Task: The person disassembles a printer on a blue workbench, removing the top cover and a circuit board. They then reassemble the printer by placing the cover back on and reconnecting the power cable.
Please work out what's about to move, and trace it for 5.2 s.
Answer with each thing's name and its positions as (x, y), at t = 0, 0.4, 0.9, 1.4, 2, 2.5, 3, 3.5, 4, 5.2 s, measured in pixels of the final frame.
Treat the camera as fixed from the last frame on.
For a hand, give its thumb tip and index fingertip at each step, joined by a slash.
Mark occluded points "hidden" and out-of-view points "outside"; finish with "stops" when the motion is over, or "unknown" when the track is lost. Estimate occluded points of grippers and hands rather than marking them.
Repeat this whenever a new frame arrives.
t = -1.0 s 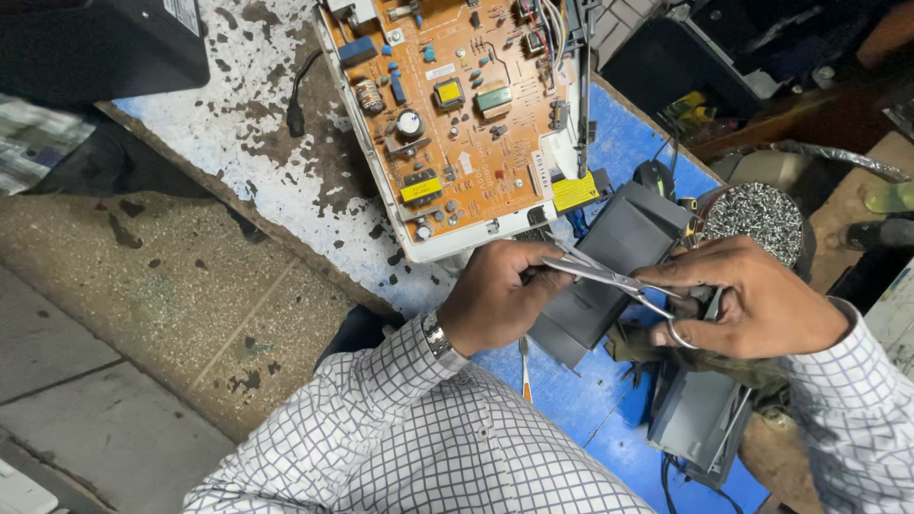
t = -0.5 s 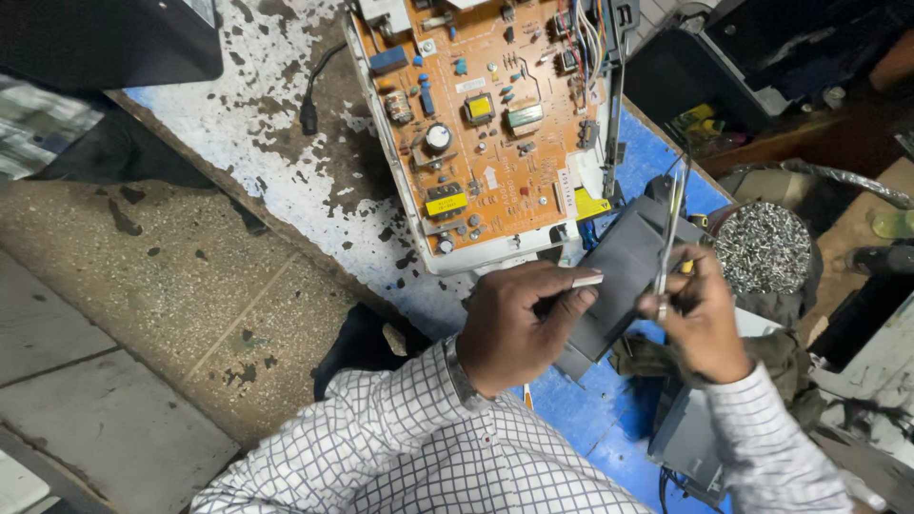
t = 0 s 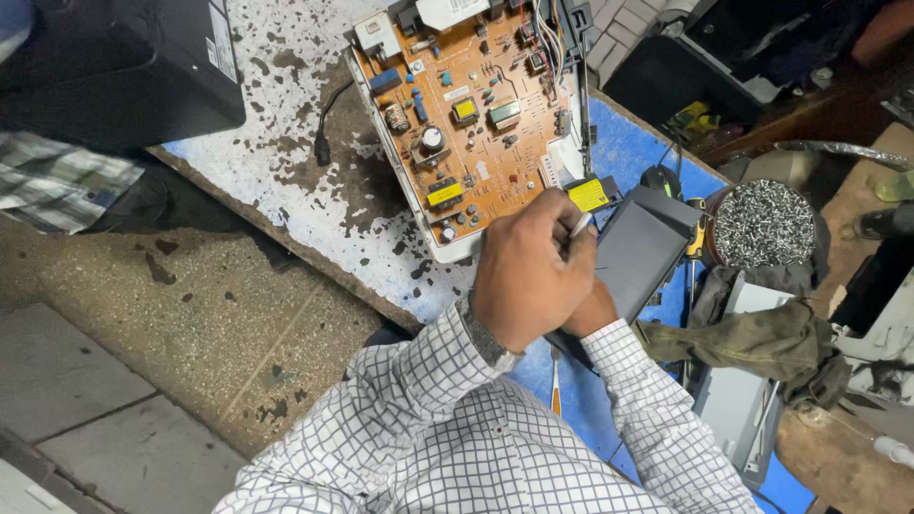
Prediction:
metal scissors: (591, 264) (542, 274) stops
thin grey-white flat strip: (580, 226) (571, 202) (559, 265) (529, 277) (533, 251) (536, 244) (533, 241) (533, 257) (541, 247) (533, 236)
left hand: (591, 229)/(576, 226) (561, 171)/(560, 176) (535, 259)/(523, 223) (496, 281)/(488, 251) (502, 294)/(491, 254) (499, 298)/(492, 263) (501, 298)/(492, 262) (503, 300)/(494, 264) (506, 298)/(496, 261) (497, 302)/(491, 263)
right hand: (549, 282)/(560, 261) (624, 186)/(612, 160) (543, 171)/(544, 173) (544, 176)/(539, 157) (562, 161)/(543, 138) (555, 166)/(530, 140) (544, 167)/(529, 143) (543, 172)/(531, 146) (549, 167)/(533, 144) (555, 174)/(566, 125)

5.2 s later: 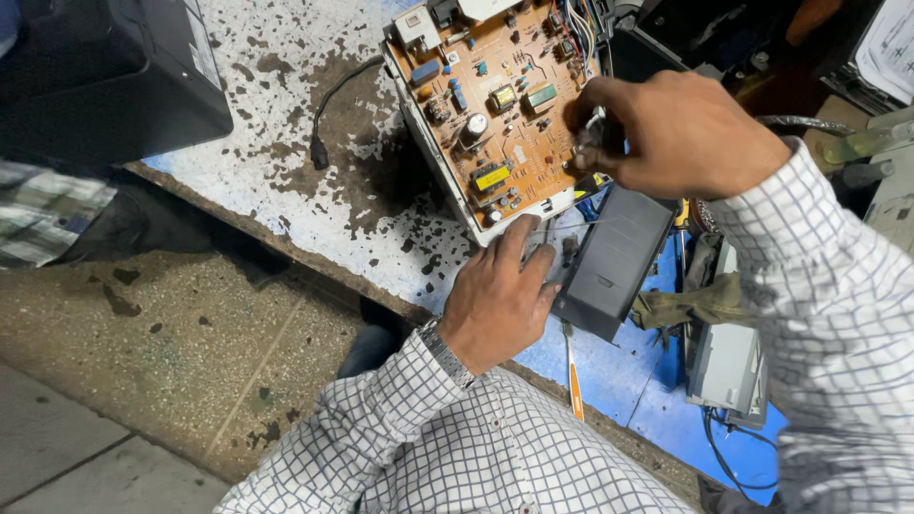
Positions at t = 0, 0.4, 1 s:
open printer chassis with orange circuit board: (497, 111) (522, 97) (365, 154)
left hand: (552, 294)/(542, 257) outside (208, 155)/(229, 132)
right hand: (591, 166)/(594, 118) (608, 158)/(607, 156) (329, 260)/(337, 237)

